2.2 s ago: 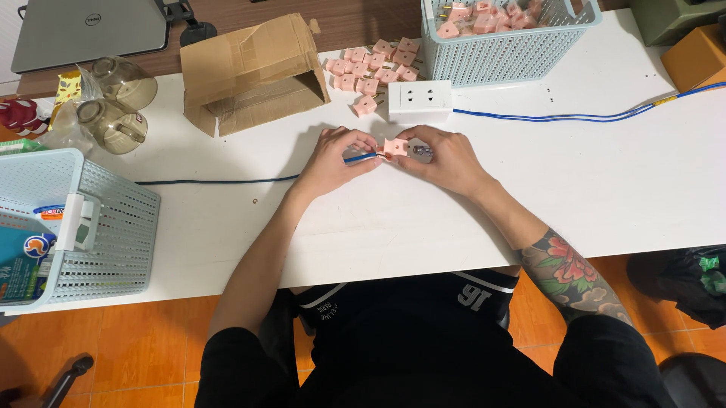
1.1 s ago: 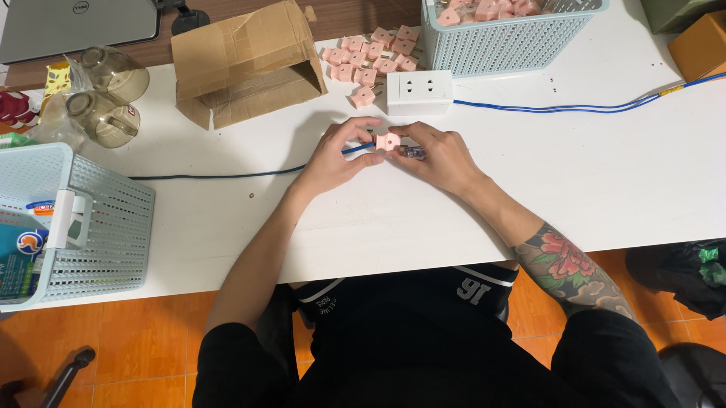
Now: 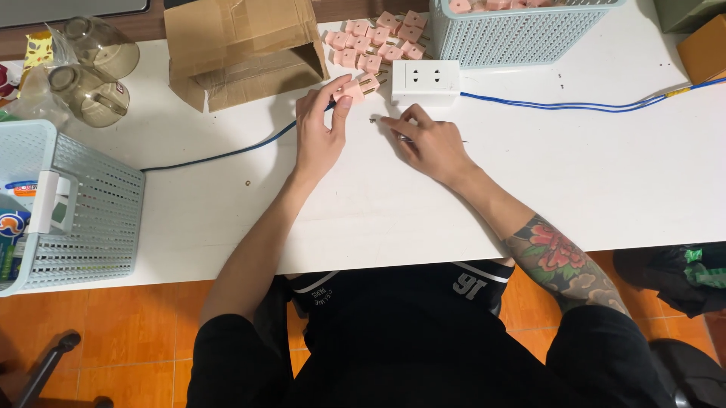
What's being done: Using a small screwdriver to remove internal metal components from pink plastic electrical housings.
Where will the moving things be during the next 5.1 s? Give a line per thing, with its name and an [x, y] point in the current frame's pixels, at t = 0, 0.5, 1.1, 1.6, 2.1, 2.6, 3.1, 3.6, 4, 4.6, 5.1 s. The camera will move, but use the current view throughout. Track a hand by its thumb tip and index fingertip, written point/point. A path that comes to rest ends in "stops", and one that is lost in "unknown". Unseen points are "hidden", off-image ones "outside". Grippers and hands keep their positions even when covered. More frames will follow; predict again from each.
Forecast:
pink plastic plug: [358, 88] [361, 89] [359, 101] [369, 118] [376, 118] [379, 116] [360, 95] [361, 103] [366, 111] [370, 114] [373, 119]
small clear-handled screwdriver: [417, 138] [407, 138] [407, 135] [402, 128] [406, 124] [419, 116] [402, 130] [397, 128] [401, 132] [400, 136] [402, 106]
left hand: [348, 99]/[348, 77] [352, 101]/[351, 78] [356, 107]/[357, 84] [370, 124]/[378, 102] [376, 126]/[379, 99] [372, 123]/[376, 117] [353, 104]/[358, 86] [360, 116]/[355, 103] [367, 122]/[365, 112] [367, 128]/[375, 114] [377, 128]/[377, 115]
right hand: [394, 133]/[386, 123] [383, 139]/[376, 132] [388, 142]/[389, 134] [385, 127]/[386, 121] [379, 125]/[379, 113] [391, 104]/[386, 92] [380, 124]/[379, 118] [386, 123]/[385, 122] [382, 122]/[386, 120] [382, 127]/[389, 122] [377, 119]/[395, 99]

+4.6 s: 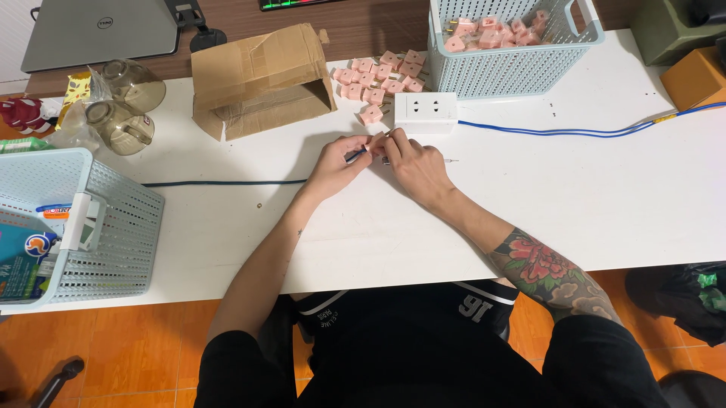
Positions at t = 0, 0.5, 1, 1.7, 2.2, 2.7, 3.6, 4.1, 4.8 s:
pink plastic plug: [374, 142] [378, 145] [359, 123] stops
small clear-handled screwdriver: [403, 161] [404, 134] [429, 125] [397, 144] [393, 144] [392, 136] stops
left hand: [372, 154]/[379, 141] [382, 154]/[381, 142] [359, 133]/[357, 124] [358, 128]/[357, 120] [356, 130]/[356, 120] [355, 129]/[353, 120] stops
right hand: [387, 153]/[392, 148] [381, 146]/[398, 128] [413, 128]/[421, 119] [390, 145]/[394, 138] [390, 145]/[393, 140] [398, 147]/[400, 136] [396, 137]/[396, 135] [399, 134]/[394, 140] [394, 138]/[395, 134]

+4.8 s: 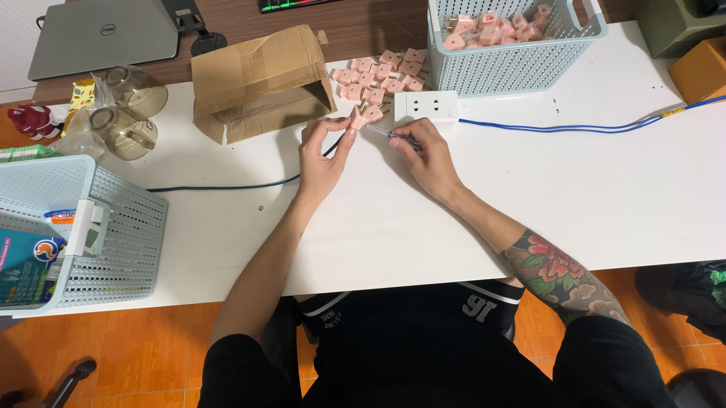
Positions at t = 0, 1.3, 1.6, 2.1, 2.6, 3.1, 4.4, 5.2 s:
right hand: [393, 137]/[395, 134] [390, 144]/[396, 139] [391, 137]/[390, 134] [390, 141]/[391, 137] [389, 143]/[392, 140] [386, 145]/[381, 156] [389, 144]/[393, 140] [385, 147]/[385, 147]

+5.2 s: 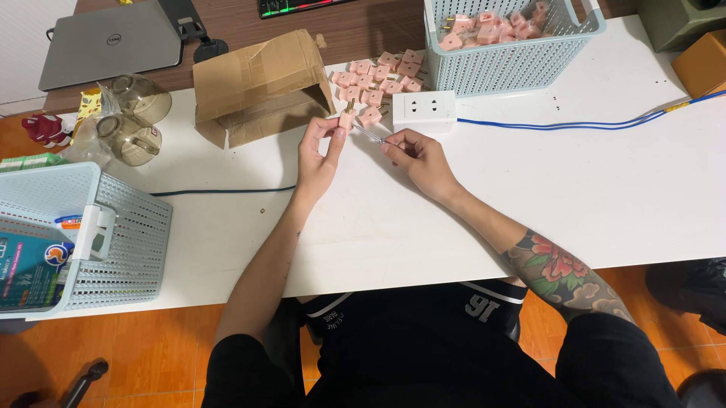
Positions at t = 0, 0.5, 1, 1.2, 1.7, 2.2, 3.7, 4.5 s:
pink plastic plug: [346, 120] [343, 119] [348, 123] [349, 124] [351, 125] [351, 125] [346, 123] [381, 166]
small clear-handled screwdriver: [383, 142] [391, 135] [390, 140] [388, 144] [389, 143] [389, 139] hidden [398, 151]
white socket box with blue wires: [424, 110] [424, 110] [424, 110] [424, 110] [424, 110] [424, 110] [415, 138] [396, 175]
dark blue cable: [252, 190] [251, 190] [252, 190] [252, 189] [252, 190] [253, 190] [245, 182] [246, 168]
left hand: [343, 129]/[343, 124] [335, 125]/[335, 117] [337, 126]/[340, 115] [339, 127]/[343, 117] [341, 128]/[346, 123] [344, 129]/[349, 125] [331, 130]/[343, 124] [388, 169]/[390, 153]
right hand: [384, 147]/[384, 147] [389, 140]/[393, 134] [388, 146]/[390, 137] [388, 148]/[389, 141] [389, 148]/[389, 141] [390, 146]/[391, 144] [416, 166]/[421, 114] [389, 200]/[390, 156]

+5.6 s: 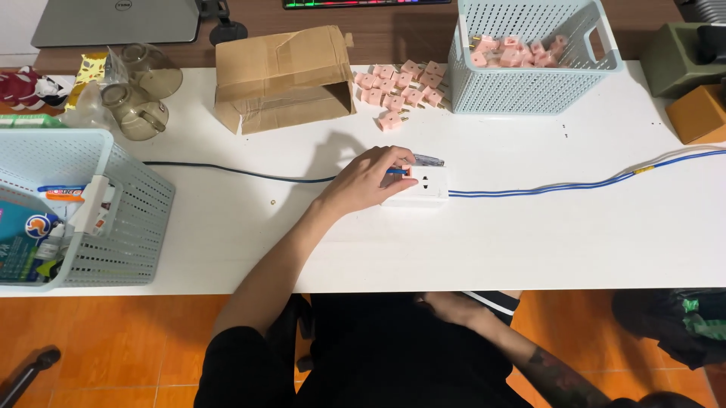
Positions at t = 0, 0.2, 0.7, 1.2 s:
right hand: [419, 298]/[414, 302] [434, 318]/[420, 308] [428, 312]/[419, 313] [417, 306]/[419, 310]

